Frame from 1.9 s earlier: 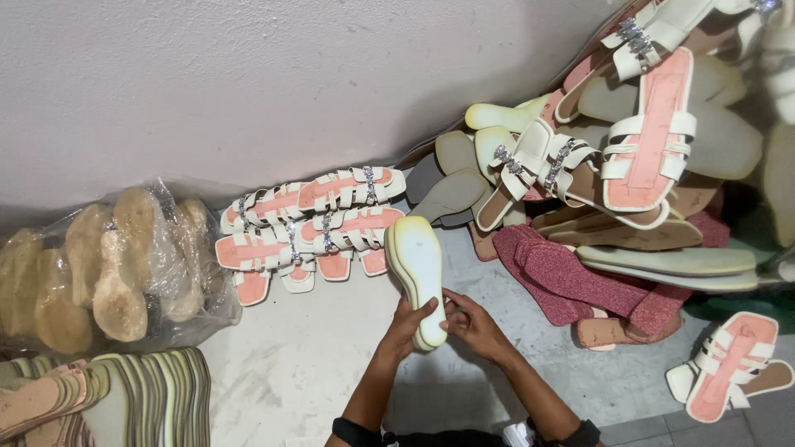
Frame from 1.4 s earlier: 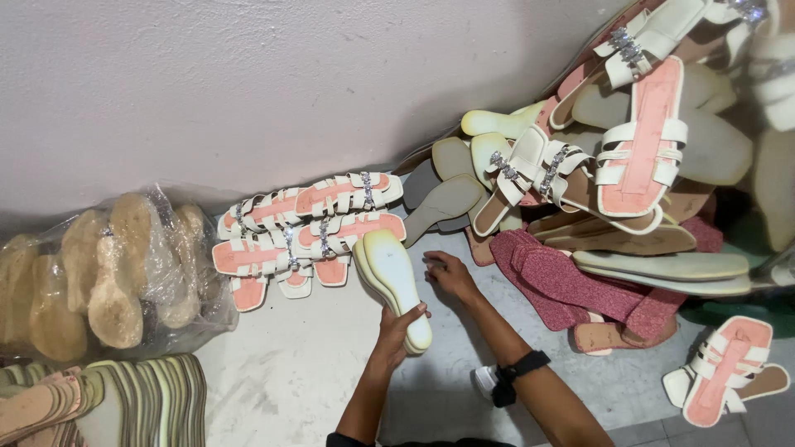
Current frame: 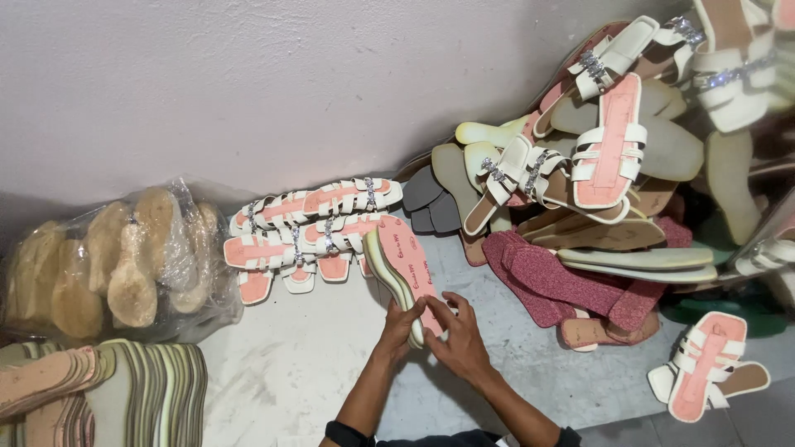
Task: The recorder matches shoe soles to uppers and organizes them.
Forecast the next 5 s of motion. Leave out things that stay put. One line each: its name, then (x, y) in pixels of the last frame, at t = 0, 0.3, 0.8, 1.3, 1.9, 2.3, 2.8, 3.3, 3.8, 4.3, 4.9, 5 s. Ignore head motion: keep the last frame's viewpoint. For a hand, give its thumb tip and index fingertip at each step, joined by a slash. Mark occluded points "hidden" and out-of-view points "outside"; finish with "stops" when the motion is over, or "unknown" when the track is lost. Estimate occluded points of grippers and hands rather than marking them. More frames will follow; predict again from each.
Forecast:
stack of pale green soles: (395, 279) (392, 277) (395, 277) (395, 270) (412, 280) (405, 279) (396, 280) (408, 284) (411, 280) (410, 277) (398, 283) (393, 284)
white sandal with jewelled strap: (497, 184) (497, 184) (498, 185) (448, 283) (458, 286) stops
grey-olive sole: (455, 178) (455, 178) (455, 178) (455, 178) (459, 182) (459, 186) (429, 273) (422, 285) (426, 271) (426, 267) (412, 279) (405, 283)
pale yellow-green sole: (479, 161) (479, 161) (479, 161) (479, 161) (479, 161) (479, 161) (479, 161) (479, 161) (484, 175) (467, 182) (454, 244) (451, 254)
left hand: (424, 298)/(420, 283) (427, 301)/(423, 289) (425, 306)/(416, 281) (423, 290)/(414, 277) (440, 300)/(431, 283) (434, 296)/(428, 286) (427, 297)/(423, 278) (434, 313)/(428, 292) (433, 307)/(425, 287) (433, 303)/(423, 283) (425, 305)/(409, 287) (421, 307)/(406, 291)
right hand: (426, 331)/(430, 297) (431, 327)/(430, 307) (472, 225)/(477, 211) (462, 316)/(471, 286) (465, 243)/(472, 224) (472, 235)/(482, 227) (454, 323)/(451, 294) (471, 280)/(473, 274) (484, 230)/(495, 216) (494, 227)/(498, 224) (457, 265)/(457, 272) (454, 272)/(456, 280)

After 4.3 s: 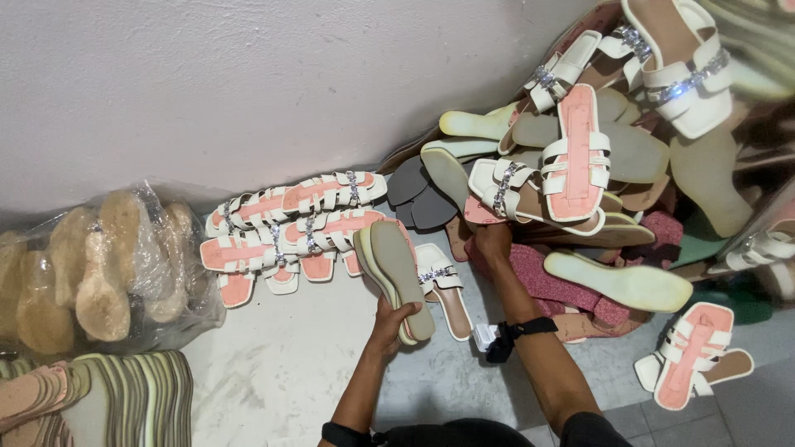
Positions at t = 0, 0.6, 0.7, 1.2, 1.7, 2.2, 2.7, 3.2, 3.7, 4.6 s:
stack of pale green soles: (393, 279) (381, 286) (376, 286) (388, 306) (434, 329) (433, 354) (437, 344) (315, 368) (202, 432) outside
grey-olive sole: (401, 278) (388, 288) (382, 292) hidden hidden hidden hidden hidden hidden hidden
pale yellow-green sole: (450, 181) (433, 252) (428, 265) (391, 347) (447, 418) (385, 446) outside outside outside outside
left hand: (416, 306)/(406, 285) (408, 308)/(392, 289) (404, 310)/(390, 293) (401, 331)/(405, 311) (435, 381)/(422, 329) (448, 388)/(408, 329) (446, 374)/(419, 335) (319, 391)/(308, 364) outside outside
right hand: (481, 223)/(485, 220) (442, 265)/(442, 272) (439, 272)/(441, 280) (426, 325)/(416, 316) (443, 370)/(442, 324) (438, 384)/(448, 326) (438, 365)/(448, 319) (372, 389)/(369, 350) (276, 414)/(273, 382) outside

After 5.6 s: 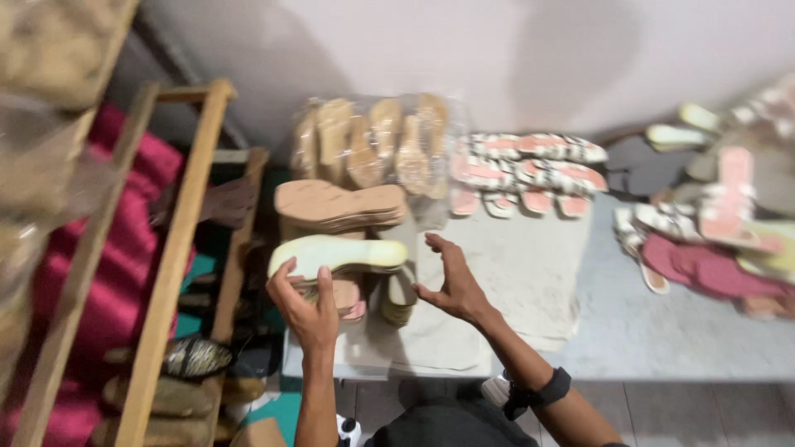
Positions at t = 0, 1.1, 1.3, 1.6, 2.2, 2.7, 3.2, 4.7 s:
stack of pale green soles: (338, 257) hidden hidden hidden hidden hidden hidden (534, 250)
stack of yellowish soles: (727, 265) (727, 265) (727, 265) (727, 265) (747, 282) (725, 253) (662, 257) (661, 285)
pair of pale soles with yellow edges: (774, 253) (774, 253) (774, 253) (774, 253) (774, 253) (776, 257) outside (684, 280)
left hand: (325, 272)/(293, 260) (770, 276)/(749, 258) outside outside outside outside outside (748, 293)/(754, 252)
right hand: (415, 288)/(431, 235) (762, 309)/outside outside outside outside outside outside (781, 298)/(789, 268)

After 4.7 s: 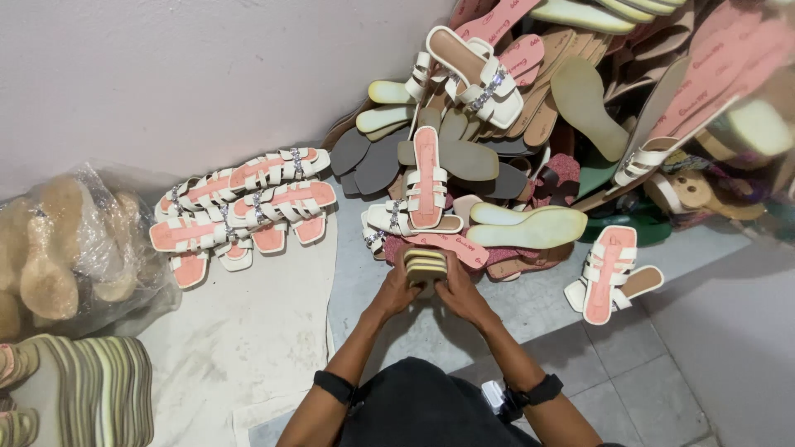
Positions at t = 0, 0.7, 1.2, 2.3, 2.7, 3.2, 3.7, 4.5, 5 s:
stack of yellowish soles: (425, 266) (438, 265) (432, 258) (416, 244) (430, 248) (420, 285) (358, 297) outside outside
pair of pale soles with yellow edges: (425, 263) (444, 262) (438, 254) (420, 243) hidden hidden hidden hidden hidden
pair of pale green soles: (528, 227) (528, 227) (532, 221) (476, 229) (437, 251) (422, 297) (344, 321) hidden hidden
left hand: (422, 287)/(412, 245) (447, 264)/(447, 245) (441, 254)/(437, 236) (427, 249)/(412, 224) (426, 257)/(414, 229) (429, 312)/(405, 261) (354, 335)/(324, 289) outside outside
right hand: (438, 288)/(437, 254) (505, 250)/(506, 246) (514, 223)/(507, 225) (492, 235)/(494, 224) (450, 257)/(451, 236) (438, 309)/(439, 261) (359, 332)/(375, 277) outside/(35, 410) outside

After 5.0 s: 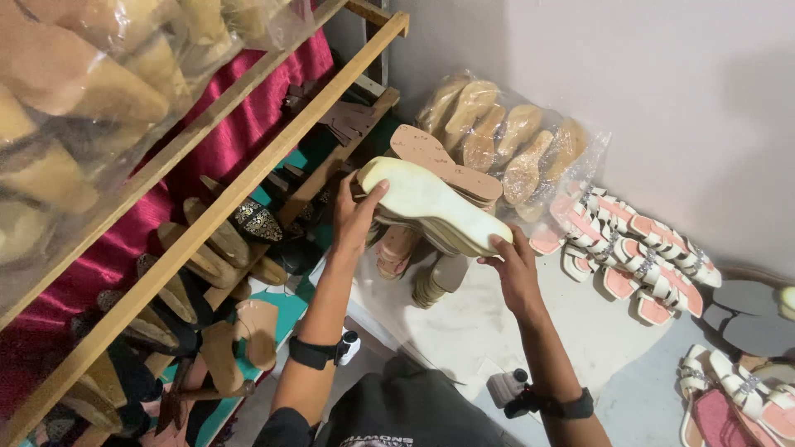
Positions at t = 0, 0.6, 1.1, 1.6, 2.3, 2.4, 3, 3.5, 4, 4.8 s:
stack of yellowish soles: (432, 207) (434, 176) (438, 162) (414, 198) (415, 200) (414, 199) (421, 185) (428, 178) (443, 164) (436, 170)
left hand: (385, 183)/(368, 169) (382, 156)/(359, 146) (389, 138)/(361, 130) (365, 173)/(341, 170) (386, 199)/(357, 158) (385, 198)/(359, 155) (383, 190)/(358, 135) (388, 152)/(367, 123) (401, 144)/(390, 117) (412, 156)/(396, 125)
right hand: (500, 236)/(493, 225) (492, 194)/(494, 186) (496, 179)/(497, 171) (467, 214)/(473, 209) (444, 231)/(470, 200) (445, 230)/(470, 199) (455, 225)/(482, 189) (486, 201)/(476, 195) (497, 180)/(501, 174) (475, 198)/(497, 180)

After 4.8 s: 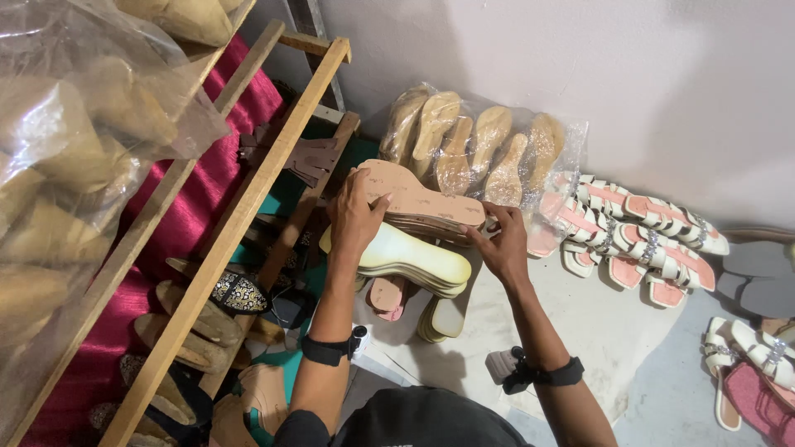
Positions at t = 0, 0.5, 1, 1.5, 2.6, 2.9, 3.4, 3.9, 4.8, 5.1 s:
stack of yellowish soles: (417, 196) (411, 221) stops
white sandal with pink underside: hidden outside outside outside outside (754, 376) (755, 385) (764, 415) outside outside
white sandal with jewelled strap: (765, 354) (765, 354) (765, 354) (765, 354) (765, 354) (765, 354) outside outside outside outside
left hand: (389, 197)/(365, 168) (430, 290)/(425, 269) (565, 380)/(563, 361) (717, 414)/(703, 398) outside outside/(749, 359) (791, 406)/(761, 374) (776, 412)/(783, 426) outside outside
right hand: (465, 228)/(484, 203) (533, 292)/(561, 259) (618, 396)/(643, 374) outside/(788, 436) outside outside outside outside outside outside

